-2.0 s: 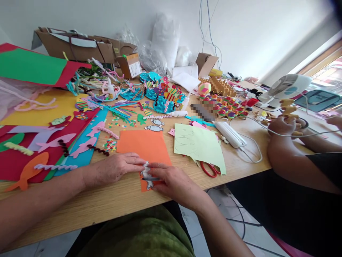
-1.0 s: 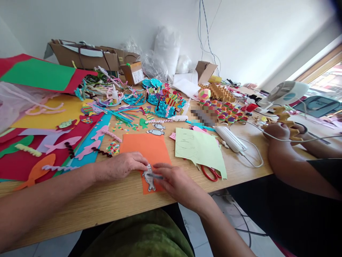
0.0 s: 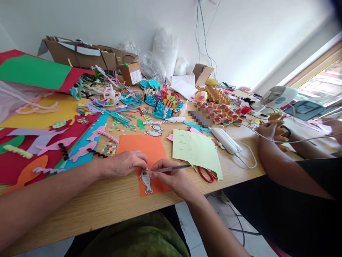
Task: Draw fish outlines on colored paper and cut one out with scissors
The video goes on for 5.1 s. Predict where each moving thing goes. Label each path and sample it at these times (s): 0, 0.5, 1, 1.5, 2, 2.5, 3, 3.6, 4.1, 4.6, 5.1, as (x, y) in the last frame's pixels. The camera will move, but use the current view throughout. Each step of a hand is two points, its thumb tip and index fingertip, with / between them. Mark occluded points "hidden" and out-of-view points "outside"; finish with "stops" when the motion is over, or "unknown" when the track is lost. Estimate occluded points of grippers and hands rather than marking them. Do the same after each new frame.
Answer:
clear pen with black ends: (170, 168) (175, 162) (187, 181) (170, 178) (168, 176) (167, 173) (166, 174) (165, 175) (163, 174) (163, 174) (168, 181)
left hand: (145, 167)/(146, 175) (146, 170)/(145, 175) (147, 169)/(145, 177) (145, 172)/(146, 180) (145, 177)/(144, 179) (146, 177)/(145, 179) (145, 177)/(145, 179) (146, 174)/(145, 179) (148, 172)/(146, 180) (146, 173)/(144, 179) (146, 178)/(145, 180)
right hand: (150, 174)/(152, 174) (172, 170)/(171, 148) (172, 185)/(175, 186) (157, 184)/(156, 184) (154, 184)/(152, 186) (154, 183)/(152, 184) (153, 184)/(152, 185) (151, 182)/(149, 183) (148, 179)/(149, 180) (148, 178)/(149, 179) (151, 184)/(151, 187)

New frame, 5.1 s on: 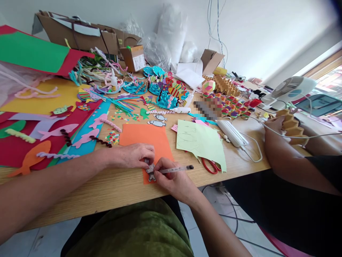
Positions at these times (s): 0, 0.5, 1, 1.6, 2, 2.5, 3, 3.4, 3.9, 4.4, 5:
clear pen with black ends: (172, 170) (174, 177) (174, 181) (175, 178) (177, 176) (176, 177) (176, 177) (176, 180) (179, 182) (181, 177) (178, 174)
left hand: (149, 167)/(148, 168) (151, 171)/(150, 168) (152, 177)/(150, 168) stops
right hand: (154, 173)/(155, 176) (157, 179)/(156, 182) (158, 181)/(157, 184) (160, 180)/(160, 183) (161, 180)/(162, 183) (160, 179)/(161, 182) (161, 179)/(162, 182) (161, 180)/(161, 184) (165, 182)/(165, 186) (165, 180)/(165, 183) (162, 174)/(163, 178)

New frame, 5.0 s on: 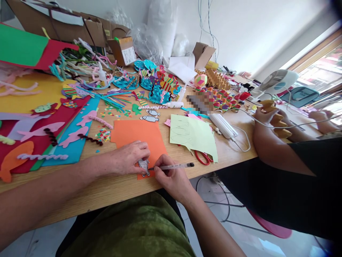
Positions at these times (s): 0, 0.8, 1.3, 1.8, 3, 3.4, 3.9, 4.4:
clear pen with black ends: (171, 167) (173, 170) (175, 171) (171, 165) (168, 158) stops
left hand: (145, 172)/(143, 164) (145, 172)/(143, 164) (144, 172)/(143, 164) (146, 172)/(143, 165) (145, 165)/(144, 166) (137, 157)/(146, 167) stops
right hand: (156, 168)/(157, 172) (158, 172)/(158, 174) (160, 174)/(160, 176) (156, 168)/(156, 171) (155, 161)/(155, 163) stops

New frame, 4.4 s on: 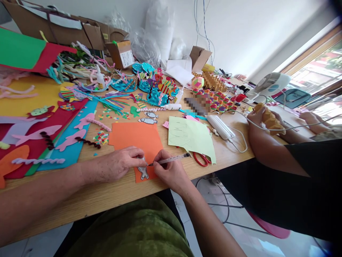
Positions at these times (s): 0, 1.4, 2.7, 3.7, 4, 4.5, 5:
clear pen with black ends: (169, 160) (164, 155) (161, 149) (160, 147) (158, 148) (155, 152) (158, 149)
left hand: (135, 161)/(148, 168) (135, 164)/(145, 169) (127, 169)/(146, 165) (133, 171)/(145, 163) (129, 169)/(144, 163) (130, 169)/(136, 169) (127, 168)/(140, 166)
right hand: (155, 164)/(155, 165) (152, 158)/(152, 160) (147, 151)/(147, 153) (148, 149)/(148, 152) (144, 152)/(144, 153) (143, 158)/(141, 159) (144, 153)/(143, 155)

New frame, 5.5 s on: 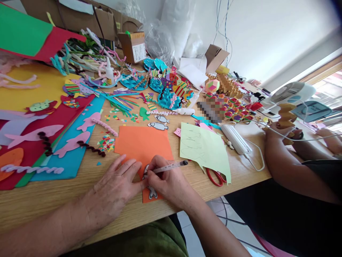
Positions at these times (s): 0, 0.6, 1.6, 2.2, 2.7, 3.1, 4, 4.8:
clear pen with black ends: (166, 168) (177, 166) (184, 186) (172, 184) (170, 184) (170, 184) stops
left hand: (135, 184)/(142, 184) (134, 183)/(149, 179) (145, 171)/(150, 182) (151, 170)/(148, 180) stops
right hand: (152, 174)/(150, 176) (154, 168)/(154, 171) (161, 183)/(162, 189) (150, 181)/(150, 183) (150, 182)/(149, 184) (150, 183)/(150, 185) stops

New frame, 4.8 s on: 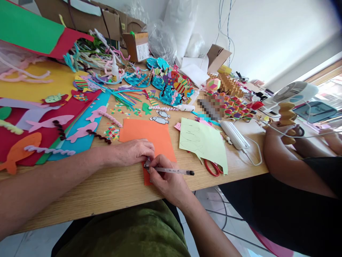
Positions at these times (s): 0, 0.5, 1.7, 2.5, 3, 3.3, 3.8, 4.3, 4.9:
white paper fish template: (147, 166) (148, 167) (148, 168) (151, 169) (151, 169) (151, 167) (152, 168) (165, 113) (163, 113)
clear pen with black ends: (170, 171) (171, 168) (170, 165) (175, 171) (191, 176) (186, 183) (177, 184) (187, 169) (180, 163)
left hand: (151, 158)/(148, 167) (151, 159)/(146, 166) (152, 158)/(149, 166) (151, 158)/(151, 166) (151, 158)/(152, 166) (147, 163)/(157, 160) (149, 167)/(153, 162) (157, 117)/(161, 116) (162, 114)/(162, 113)
right hand: (152, 170)/(150, 171) (152, 168)/(152, 170) (153, 166)/(153, 168) (158, 174)/(157, 176) (171, 164)/(167, 164) (171, 166)/(164, 163) (167, 170)/(162, 163) (178, 158)/(174, 151) (173, 158)/(168, 153)

